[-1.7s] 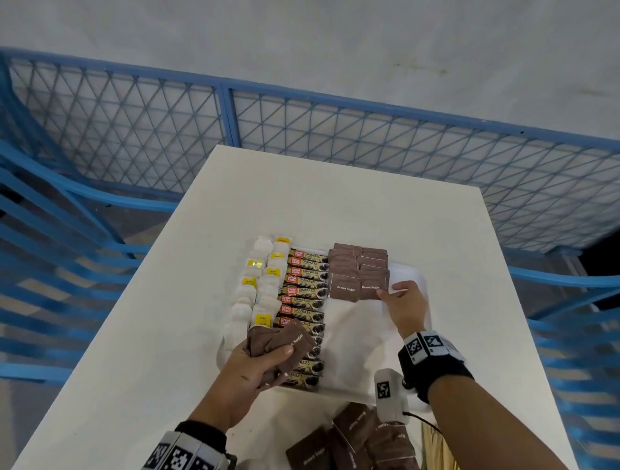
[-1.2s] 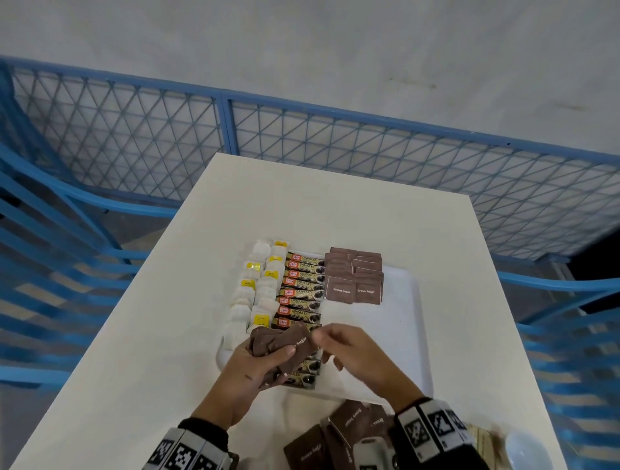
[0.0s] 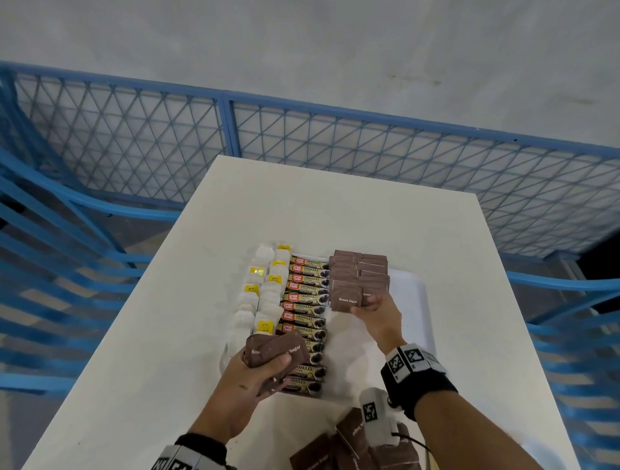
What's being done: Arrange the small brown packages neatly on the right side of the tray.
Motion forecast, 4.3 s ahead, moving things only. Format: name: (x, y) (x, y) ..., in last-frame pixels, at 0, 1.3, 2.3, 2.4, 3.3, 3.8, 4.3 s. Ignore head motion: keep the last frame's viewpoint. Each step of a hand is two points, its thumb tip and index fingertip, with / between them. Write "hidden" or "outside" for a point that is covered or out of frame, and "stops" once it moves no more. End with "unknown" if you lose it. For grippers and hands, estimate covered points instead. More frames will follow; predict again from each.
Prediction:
stack of brown sugar packets: (276, 351) (286, 357) (294, 358) (295, 358) (292, 357) (294, 352) (309, 367)
brown sugar packet: hidden (363, 312) (377, 303) (377, 303) hidden hidden hidden
brown sugar packet: hidden hidden hidden hidden (294, 349) (297, 343) (324, 342)
left hand: (289, 361)/(287, 339) (295, 364)/(301, 342) (306, 361)/(302, 343) (308, 362)/(305, 343) (298, 363)/(301, 347) (300, 358)/(301, 344) (323, 364)/(321, 341)
right hand: (352, 307)/(367, 302) (371, 321)/(371, 318) (352, 315)/(355, 319) (327, 337)/(326, 344) (384, 309)/(388, 311) (380, 303)/(394, 302) (329, 347)/(337, 349)

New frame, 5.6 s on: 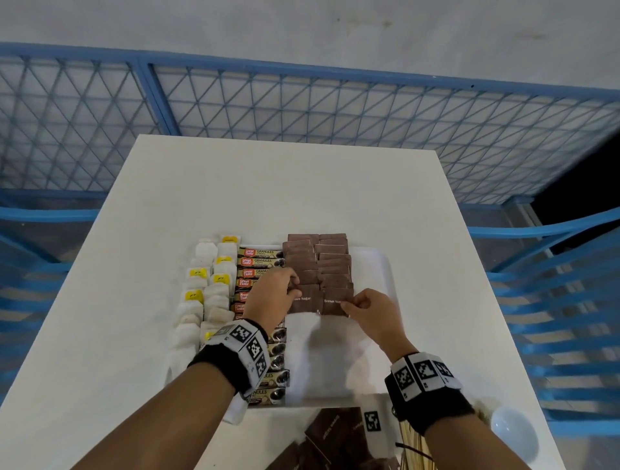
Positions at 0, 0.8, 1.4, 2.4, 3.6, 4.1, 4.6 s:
stack of brown sugar packets: hidden (274, 339) (315, 323) (335, 304) stops
left hand: (301, 288)/(299, 279) (269, 318)/(293, 302) (266, 418)/(268, 413) (285, 469)/(283, 453) outside outside/(297, 459) outside
right hand: (345, 301)/(352, 305) (291, 325)/(289, 317) (319, 331)/(318, 325) (338, 356)/(343, 359) outside outside/(355, 440) outside/(351, 437)

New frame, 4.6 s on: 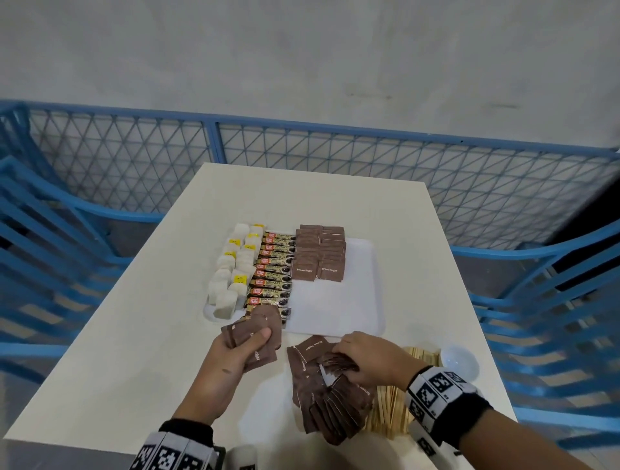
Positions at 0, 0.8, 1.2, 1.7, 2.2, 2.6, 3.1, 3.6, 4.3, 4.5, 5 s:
thick stack of brown sugar packets: (254, 336) (302, 330) (293, 324) (285, 320) (281, 318) (269, 293) (244, 277) (227, 278) (234, 276) (238, 274) (231, 279)
brown sugar packet: hidden hidden hidden hidden hidden (275, 279) (269, 265) (314, 265) (321, 266) (311, 249) (311, 249)
brown sugar packet: hidden hidden hidden hidden hidden hidden hidden (241, 282) (249, 280) (253, 279) (262, 285)
left hand: (275, 334)/(276, 326) (273, 288)/(310, 304) (293, 296)/(314, 300) (290, 293)/(310, 294) (292, 303)/(308, 308) (275, 307)/(297, 291) (261, 292)/(277, 276) (242, 289)/(248, 274) (252, 288)/(254, 273) (251, 286)/(260, 271) (247, 289)/(261, 278)
right hand: (340, 369)/(331, 351) (313, 329)/(307, 326) (290, 318)/(288, 281) (265, 355)/(270, 271) (259, 347)/(257, 289) (255, 317)/(267, 256) (285, 285)/(290, 289) (329, 279)/(329, 278) (335, 271)/(346, 268) (301, 264)/(304, 269) (269, 288)/(273, 284)

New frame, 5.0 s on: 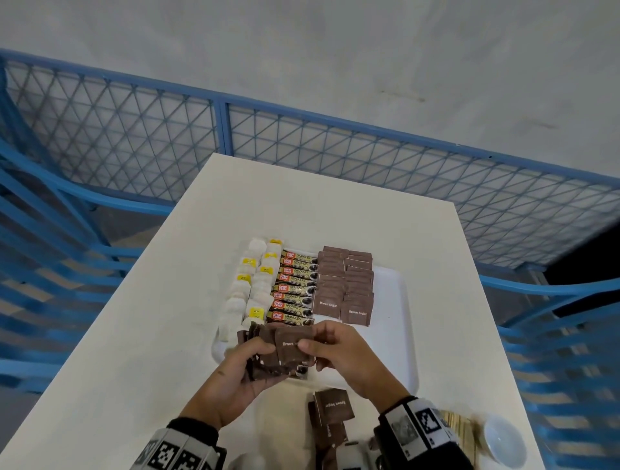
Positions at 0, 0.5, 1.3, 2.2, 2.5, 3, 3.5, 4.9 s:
brown sugar packet: (294, 346) (330, 309) (327, 311) (327, 312) (327, 312) (327, 312) (327, 312) hidden
brown sugar packet: hidden (276, 343) (283, 341) (354, 323) stops
brown sugar packet: hidden hidden hidden (277, 347) (283, 344) (285, 344) (295, 347) (328, 318)
right hand: (299, 344)/(304, 339) (338, 314)/(342, 312) (332, 305)/(340, 306) (362, 327)/(365, 327) (366, 319)/(370, 320) (361, 314)/(368, 312) (303, 351)/(303, 350) (302, 320)/(300, 336)

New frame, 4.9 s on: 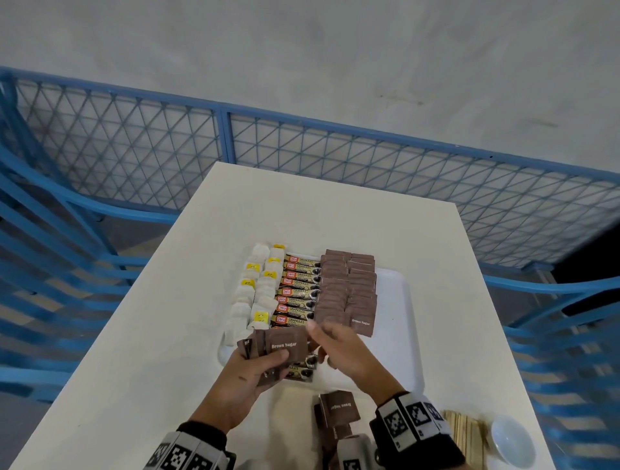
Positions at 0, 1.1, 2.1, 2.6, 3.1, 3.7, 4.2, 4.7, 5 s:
thick stack of brown sugar packets: (276, 349) (278, 353) (263, 359) (268, 355) (268, 353) (273, 363) (279, 360) stops
brown sugar packet: (288, 345) (361, 329) (362, 331) hidden hidden hidden hidden hidden hidden
brown sugar packet: hidden (293, 346) (297, 342) (335, 332) stops
brown sugar packet: hidden hidden hidden (277, 347) (279, 344) (301, 343) (364, 336) stops
left hand: (289, 354)/(292, 336) (291, 358)/(293, 341) (276, 349)/(289, 341) (280, 354)/(285, 339) (281, 352)/(287, 336) (283, 360)/(297, 343) (288, 361)/(293, 341) stops
right hand: (306, 323)/(304, 339) (368, 333)/(372, 333) (304, 350)/(307, 347) (343, 335)/(345, 334) (339, 331)/(350, 328) (306, 350)/(310, 349) (371, 342)/(373, 345) (367, 333)/(382, 330) (304, 348)/(308, 353)

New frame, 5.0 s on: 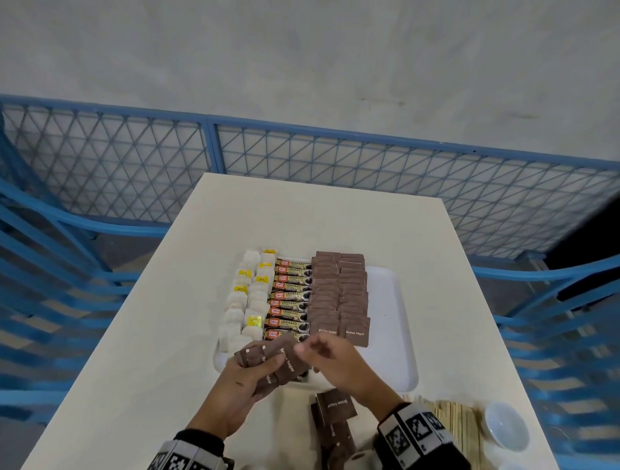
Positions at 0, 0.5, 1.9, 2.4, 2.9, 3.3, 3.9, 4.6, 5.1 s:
thick stack of brown sugar packets: (273, 360) (268, 366) (282, 371) (314, 340) (328, 340) (332, 342) (325, 343) (325, 343) hidden
brown sugar packet: (293, 357) (327, 342) (349, 343) (363, 342) (354, 343) (354, 346) (355, 348) (355, 348) hidden
small bunch of brown sugar packets: hidden hidden hidden hidden hidden (385, 457) (381, 466) (378, 433) (323, 374)
brown sugar packet: (335, 404) (335, 404) (335, 404) (335, 404) (335, 404) (335, 404) (341, 406) (320, 407) (295, 391)
left hand: (284, 358)/(287, 340) (280, 364)/(288, 349) (289, 352)/(309, 346) (313, 335)/(317, 332) (327, 329)/(333, 321) (334, 328)/(339, 320) (321, 460)/(348, 410) (316, 408)/(324, 403) (302, 368)/(336, 361)
right hand: (295, 348)/(300, 352) (332, 342)/(333, 338) (344, 344)/(344, 335) (370, 341)/(370, 335) (357, 337)/(358, 329) (363, 339)/(362, 331) outside/(371, 432) (377, 435)/(371, 411) (324, 370)/(316, 354)

